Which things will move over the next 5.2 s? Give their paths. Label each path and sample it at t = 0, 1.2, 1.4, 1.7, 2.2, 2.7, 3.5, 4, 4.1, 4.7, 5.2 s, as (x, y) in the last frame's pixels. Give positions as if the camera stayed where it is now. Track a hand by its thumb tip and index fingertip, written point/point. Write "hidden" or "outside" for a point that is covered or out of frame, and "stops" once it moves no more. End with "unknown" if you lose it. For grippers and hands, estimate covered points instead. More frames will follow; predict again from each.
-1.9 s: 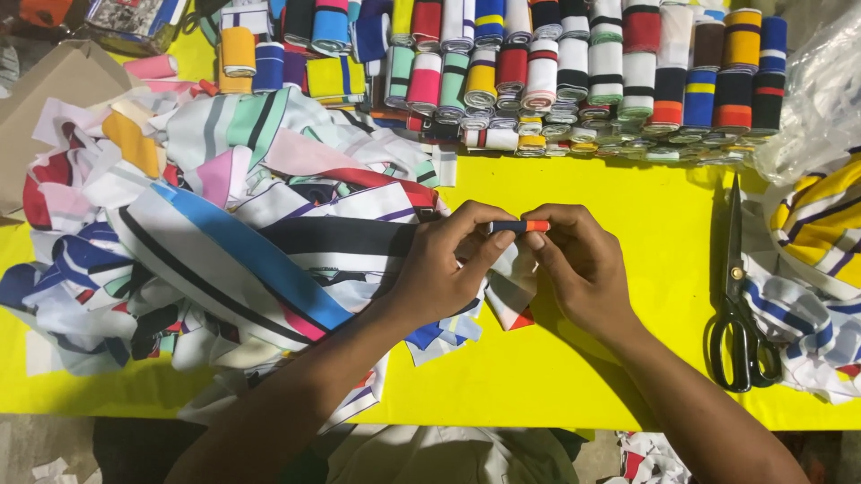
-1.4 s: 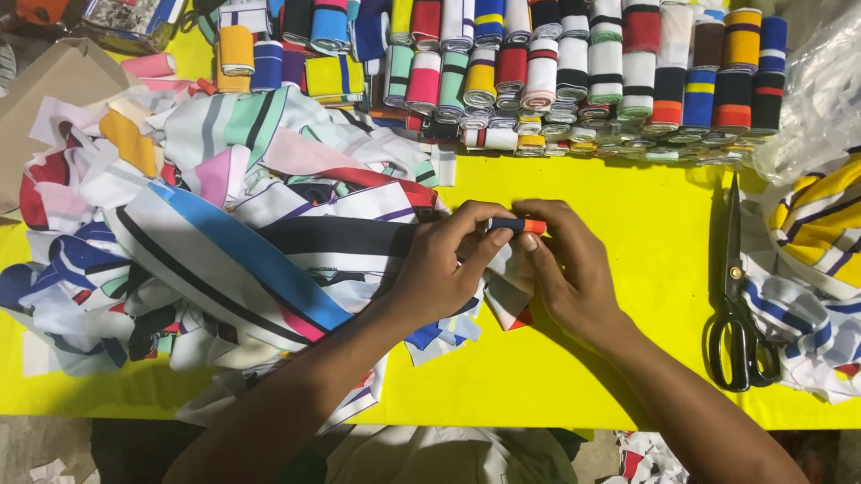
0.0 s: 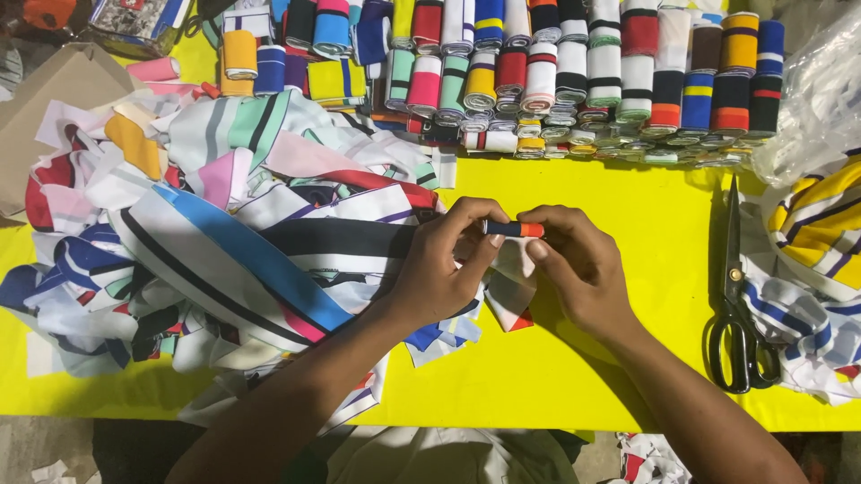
left hand: (502, 244)/(509, 218) (505, 241)/(508, 217) (508, 243)/(509, 214) (521, 265)/(509, 206) (508, 242)/(504, 215) (508, 245)/(510, 218) (508, 247)/(507, 217) (510, 253)/(507, 205) (505, 244)/(508, 205) (509, 249)/(517, 214) (512, 253)/(509, 208)
right hand: (540, 243)/(528, 217) (531, 241)/(524, 226) (538, 237)/(529, 221) (526, 245)/(511, 228) (536, 239)/(520, 217) (537, 247)/(522, 228) (538, 239)/(526, 216) (539, 243)/(523, 230) (536, 244)/(531, 203) (531, 245)/(524, 222) (535, 245)/(528, 228)

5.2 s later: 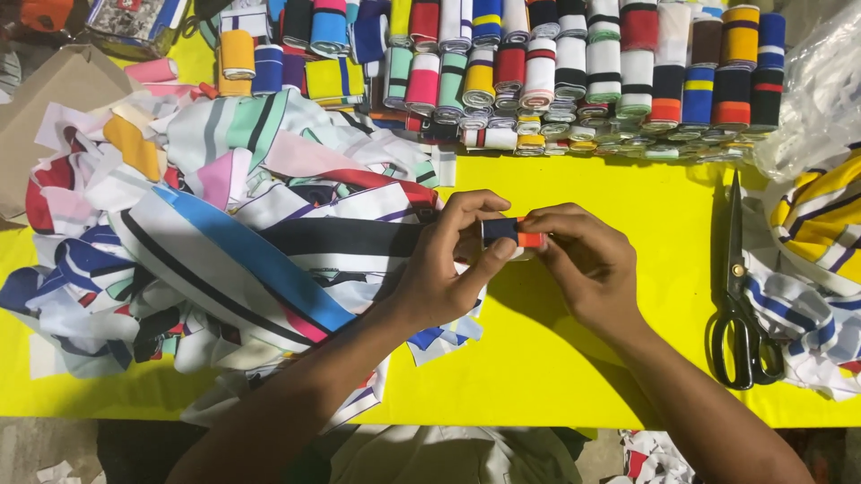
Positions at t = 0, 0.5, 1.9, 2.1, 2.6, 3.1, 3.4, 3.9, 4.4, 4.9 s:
left hand: (510, 250)/(507, 205) (510, 246)/(512, 218) (513, 251)/(509, 224) (510, 248)/(506, 224) (508, 245)/(508, 219) (506, 242)/(508, 218) (505, 248)/(508, 216) (506, 245)/(503, 202) (516, 256)/(508, 199) (507, 241)/(504, 211)
right hand: (534, 242)/(527, 225) (533, 239)/(524, 206) (529, 243)/(520, 222) (529, 243)/(522, 219) (527, 238)/(518, 202) (526, 237)/(518, 205) (535, 237)/(528, 211) (533, 242)/(527, 215) (518, 247)/(511, 218) (523, 240)/(515, 212)

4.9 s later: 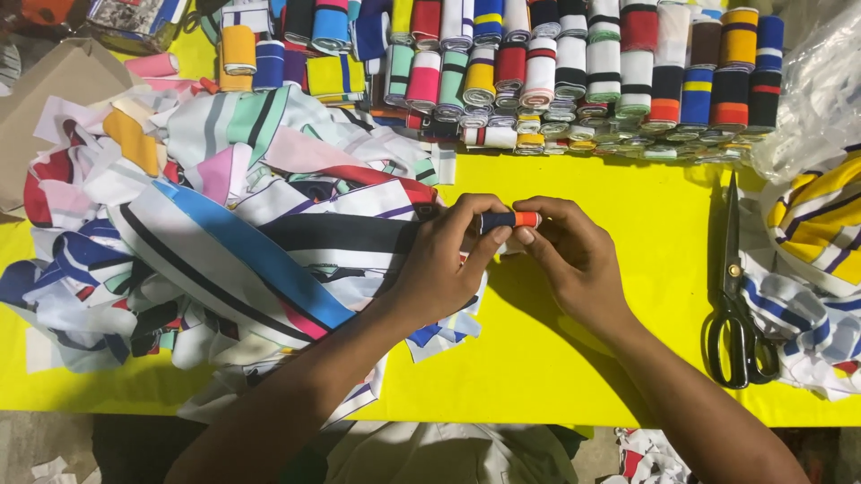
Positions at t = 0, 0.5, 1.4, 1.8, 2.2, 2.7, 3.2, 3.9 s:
navy and orange fabric strip: (509, 221) (509, 225) (505, 217) (511, 228) (511, 230) (509, 232) (506, 232) (448, 63)
left hand: (506, 238)/(503, 209) (505, 242)/(505, 204) (508, 240)/(506, 209) (518, 250)/(518, 224) (519, 250)/(516, 228) (522, 255)/(514, 226) (518, 252)/(507, 225) (465, 192)/(459, 149)
right hand: (521, 238)/(514, 210) (528, 235)/(521, 212) (532, 226)/(525, 189) (536, 230)/(520, 192) (531, 234)/(518, 198) (531, 235)/(519, 201) (528, 235)/(517, 207) (461, 40)/(442, 30)

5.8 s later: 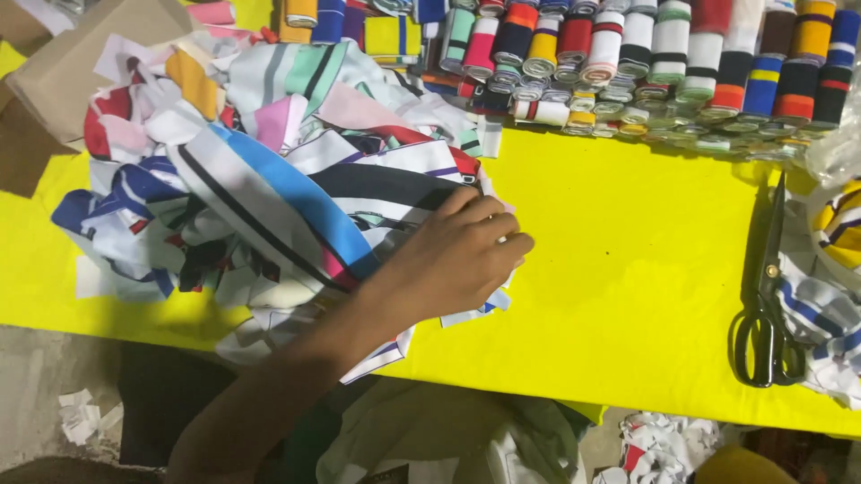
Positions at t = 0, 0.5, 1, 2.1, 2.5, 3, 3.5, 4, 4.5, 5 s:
black and white fabric strip: (383, 191) (437, 210) (494, 237) (586, 195) (716, 173) (642, 160) (578, 171) (557, 183) (561, 193) (565, 193)
left hand: (518, 263)/(525, 251) (406, 212)/(410, 198) (543, 239)/(550, 239) (556, 214)/(554, 176) (510, 222)/(532, 194) (546, 248)/(530, 242) (545, 212)/(531, 193) (538, 194)/(532, 181) (539, 206)/(545, 185) (534, 191)/(536, 186)

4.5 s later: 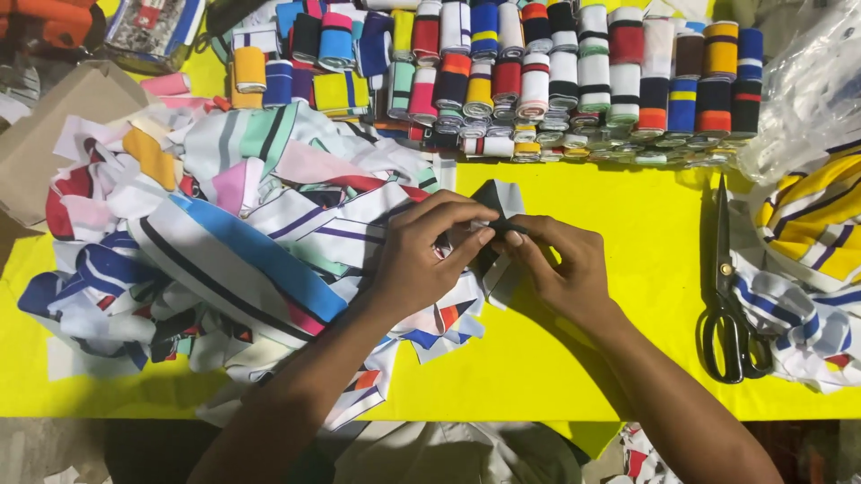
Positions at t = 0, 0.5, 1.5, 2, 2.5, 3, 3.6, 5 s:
right hand: (509, 236)/(499, 226) (500, 233)/(493, 215) (516, 230)/(525, 221) (504, 239)/(496, 214) (508, 234)/(500, 217) (512, 233)/(503, 223) (511, 229)/(502, 220) (516, 234)/(508, 217)

